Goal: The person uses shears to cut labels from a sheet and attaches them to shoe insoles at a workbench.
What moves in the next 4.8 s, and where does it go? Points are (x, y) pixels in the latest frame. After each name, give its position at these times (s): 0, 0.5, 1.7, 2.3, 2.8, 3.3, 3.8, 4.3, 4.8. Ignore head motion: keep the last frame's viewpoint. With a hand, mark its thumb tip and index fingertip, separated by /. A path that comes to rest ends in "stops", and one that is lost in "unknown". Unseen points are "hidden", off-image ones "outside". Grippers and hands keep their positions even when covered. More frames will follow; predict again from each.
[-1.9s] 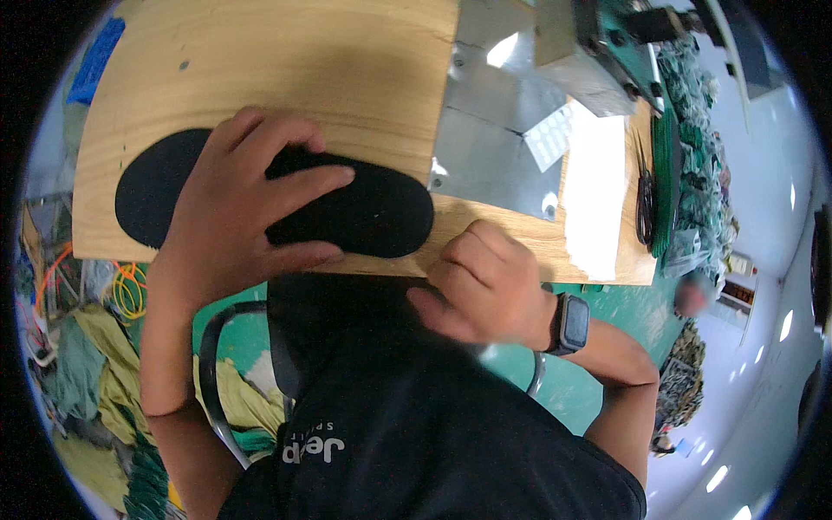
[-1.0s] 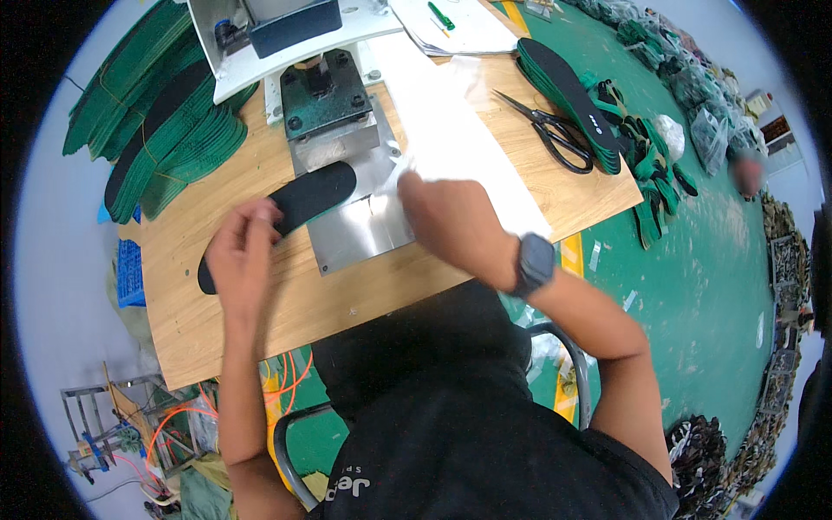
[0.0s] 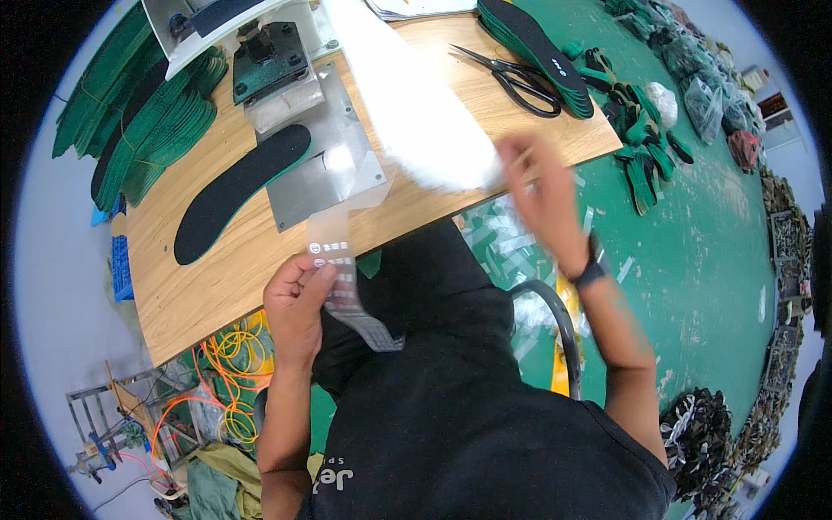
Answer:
single black insole: (239, 186) (239, 186) (239, 186) (239, 186) (239, 186) (239, 186) (239, 186) (249, 162) (250, 164)
clear strip of printed labels: (338, 273) (340, 284) (338, 306) (318, 315) (380, 282) (381, 303) (347, 253) (307, 199) (323, 200)
black shears: (510, 78) (503, 86) (414, 314) (515, 271) (522, 98) stops
left hand: (328, 266)/(332, 255) (327, 278)/(333, 270) (340, 281)/(340, 277) (317, 301)/(316, 293) (371, 278)/(365, 263) (356, 288)/(354, 269) (245, 207)/(228, 172) (262, 180)/(258, 145) (260, 181)/(256, 150)
right hand: (505, 162)/(505, 148) (537, 111)/(538, 87) (434, 379)/(400, 295) (492, 311)/(499, 249) (463, 197)/(474, 144) (371, 275)/(359, 285) (368, 265)/(372, 263) (308, 156)/(316, 175) (324, 159)/(336, 177)

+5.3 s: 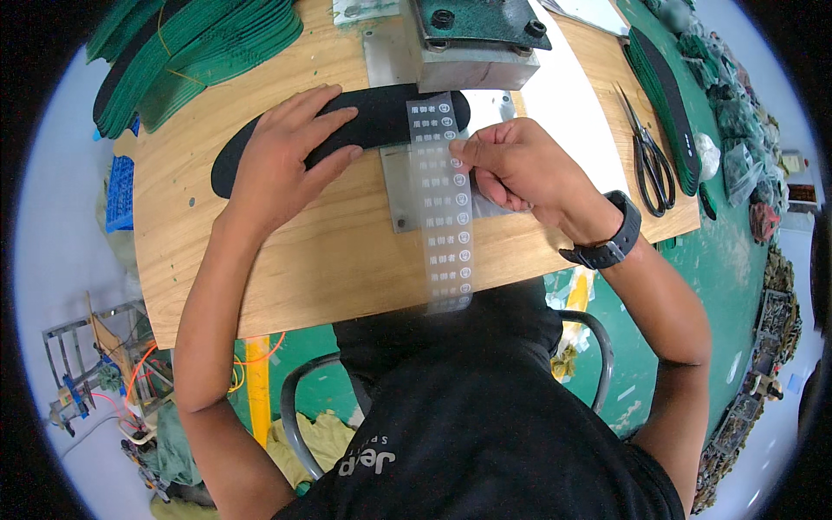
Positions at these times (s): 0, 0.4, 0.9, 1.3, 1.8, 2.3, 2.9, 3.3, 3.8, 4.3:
single black insole: (341, 123) (344, 127) (343, 131) (342, 131) (341, 134) (342, 131) (341, 132) (337, 216) (775, 116) (682, 113)
clear strip of printed labels: (443, 201) (445, 201) (446, 204) (446, 204) (446, 204) (451, 205) (528, 212) (536, 153) stops
stack of green and black insoles: (185, 58) (185, 58) (185, 58) (185, 58) (185, 58) (185, 58) (185, 58) (185, 58) (185, 58) (126, 85)
left hand: (350, 151)/(348, 110) (352, 156)/(349, 117) (351, 159)/(351, 124) (343, 159)/(350, 122) (349, 159)/(350, 123) (351, 160)/(355, 123) (346, 157)/(358, 114) (346, 229)/(348, 193) (131, 96)/(114, 46) (87, 180)/(72, 150)
right hand: (454, 144)/(463, 174) (453, 148)/(462, 178) (456, 148)/(463, 180) (458, 154)/(465, 180) (459, 157)/(469, 185) (460, 155)/(472, 184) (559, 124)/(550, 147) (512, 223)/(523, 152) (784, 210)/(785, 178) (671, 159)/(691, 126)

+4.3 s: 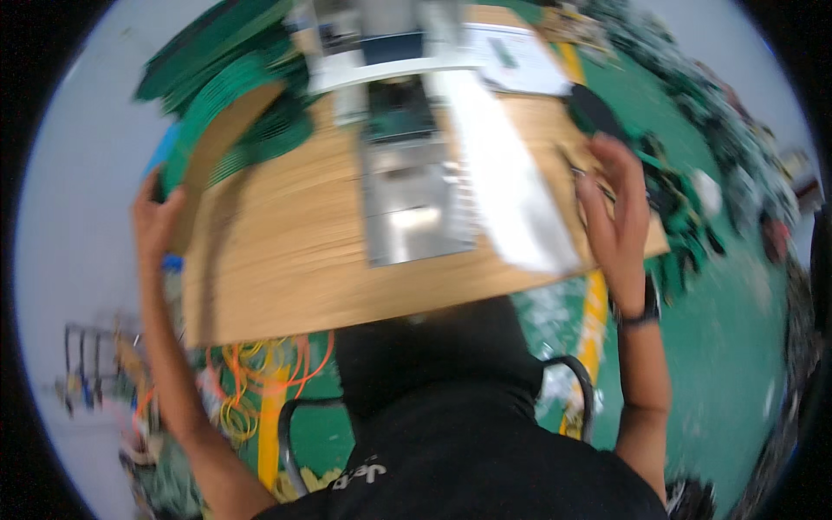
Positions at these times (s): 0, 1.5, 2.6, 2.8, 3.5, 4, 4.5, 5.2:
stack of green and black insoles: (214, 136) (378, 362) (268, 273) (339, 254) (332, 277) (343, 266) (342, 279) (353, 278)
yellow rubber band: hidden hidden (313, 195) (345, 213) (445, 227) (469, 224) (464, 221) (490, 244)
left hand: (172, 191)/(161, 165) (329, 420)/(347, 319) (243, 283)/(221, 240) (271, 279)/(244, 218) (297, 302)/(260, 242) (287, 303)/(262, 255) (259, 263)/(260, 240) (291, 322)/(241, 237)
right hand: (582, 181)/(595, 148) (484, 440)/(432, 402) (298, 322)/(288, 222) (330, 297)/(313, 225) (399, 283)/(393, 220) (425, 273)/(419, 206) (423, 244)/(421, 219) (451, 285)/(448, 226)

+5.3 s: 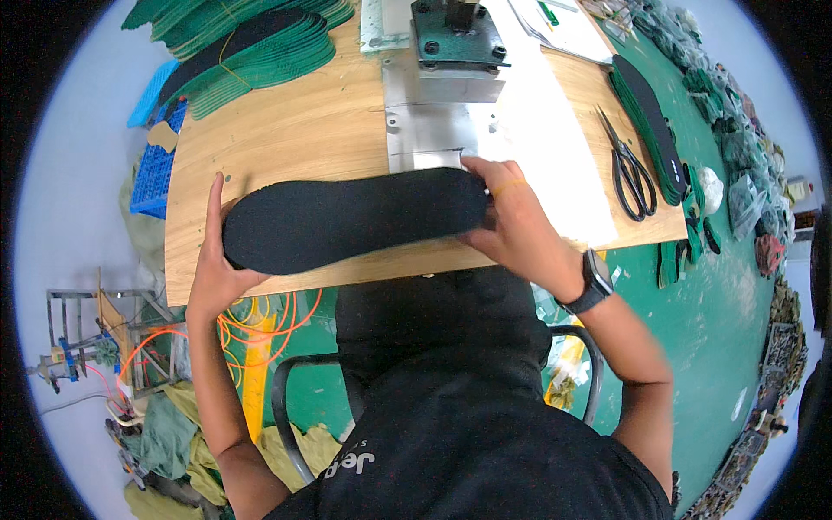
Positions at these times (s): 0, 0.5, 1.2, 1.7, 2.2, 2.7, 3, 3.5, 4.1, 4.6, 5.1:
clear strip of printed labels: (507, 149) (507, 149) (507, 149) (507, 149) (502, 203) (443, 287) (425, 289) (458, 203) (457, 182) (463, 182) (466, 182)
stack of green and black insoles: (355, 221) (369, 147) (374, 132) (376, 131) (376, 131) (376, 131) (376, 131) (374, 122) (376, 122) (373, 121) (369, 127)
yellow rubber band: (510, 185) (518, 128) (521, 116) (546, 135) (557, 283) (523, 280) (488, 270) (511, 211) hidden hidden hidden
left hand: (277, 273)/(221, 175) (293, 199)/(261, 104) (296, 173)/(263, 84) (272, 161)/(234, 98) (435, 226)/(426, 242) (427, 298)/(449, 287) (410, 235)/(423, 245) (391, 137)/(383, 61) (398, 144)/(384, 86) stops
right hand: (467, 231)/(471, 162) (464, 160)/(489, 107) (461, 144)/(490, 99) (483, 157)/(503, 118) (506, 280)/(506, 266) (477, 289)/(469, 288) (441, 291)/(438, 291) (462, 212)/(457, 232) (460, 162)/(449, 179) (469, 140)/(453, 151) (470, 139)/(458, 151)

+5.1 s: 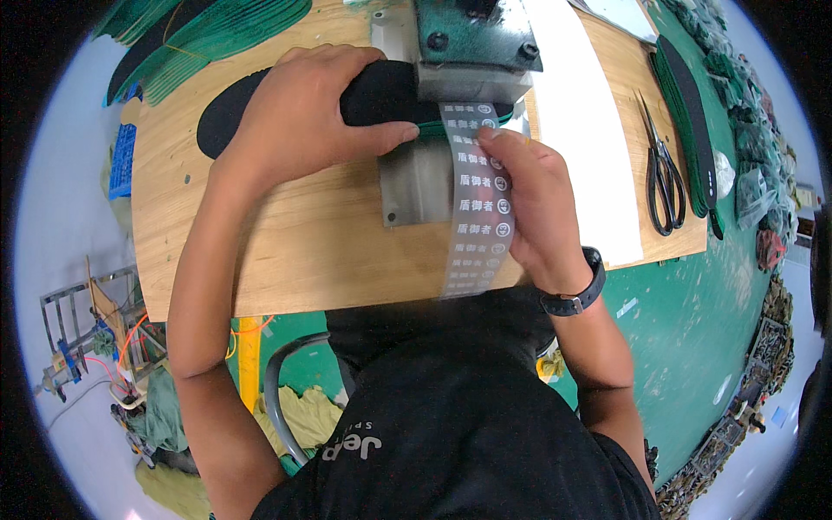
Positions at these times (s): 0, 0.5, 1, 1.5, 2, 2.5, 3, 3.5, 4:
clear strip of printed labels: (478, 192) (465, 197) (484, 193) (479, 191) (472, 195) (496, 194) (479, 195) (471, 203) (471, 192)
left hand: (389, 128)/(376, 53) (380, 117)/(367, 78) (326, 87)/(342, 66) (323, 92)/(330, 77) (395, 118)/(381, 36) (319, 76)/(329, 55) (309, 70)/(317, 57) (385, 126)/(370, 48) (293, 62)/(304, 58)
right hand: (487, 130)/(470, 146) (485, 139)/(468, 164) (500, 131)/(486, 152) (488, 127)/(481, 154) (488, 126)/(477, 158) (515, 148)/(500, 165) (487, 124)/(477, 151) (492, 127)/(478, 151) (493, 138)/(479, 160)

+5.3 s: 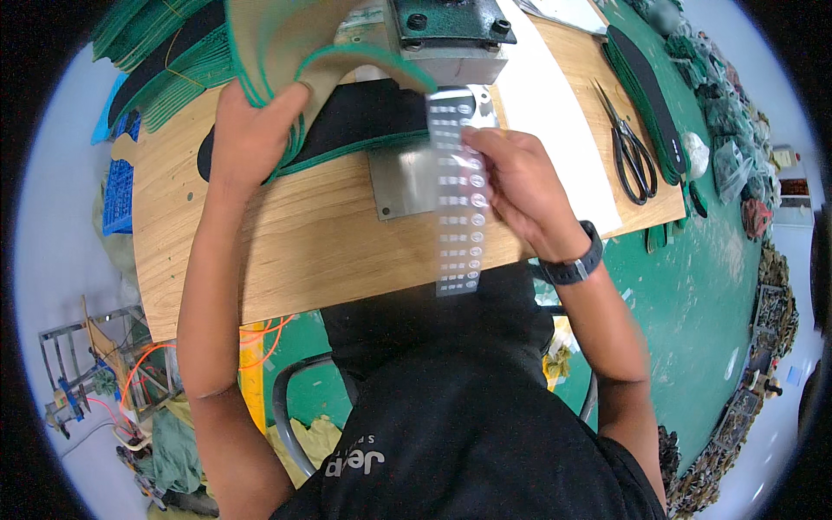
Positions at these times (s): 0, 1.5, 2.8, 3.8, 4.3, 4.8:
clear strip of printed labels: (459, 191) (447, 191) (452, 188) (483, 184) (449, 169) (455, 175)
left hand: (303, 88)/(305, 86) (275, 89)/(280, 77) (300, 95)/(295, 85) (348, 138)/(330, 81) (294, 104)/(289, 98) (301, 109)/(288, 95)
right hand: (473, 130)/(463, 152) (457, 132)/(458, 159) (454, 136)/(457, 163) (491, 134)/(482, 154) (452, 128)/(453, 155) (451, 126)/(455, 156)

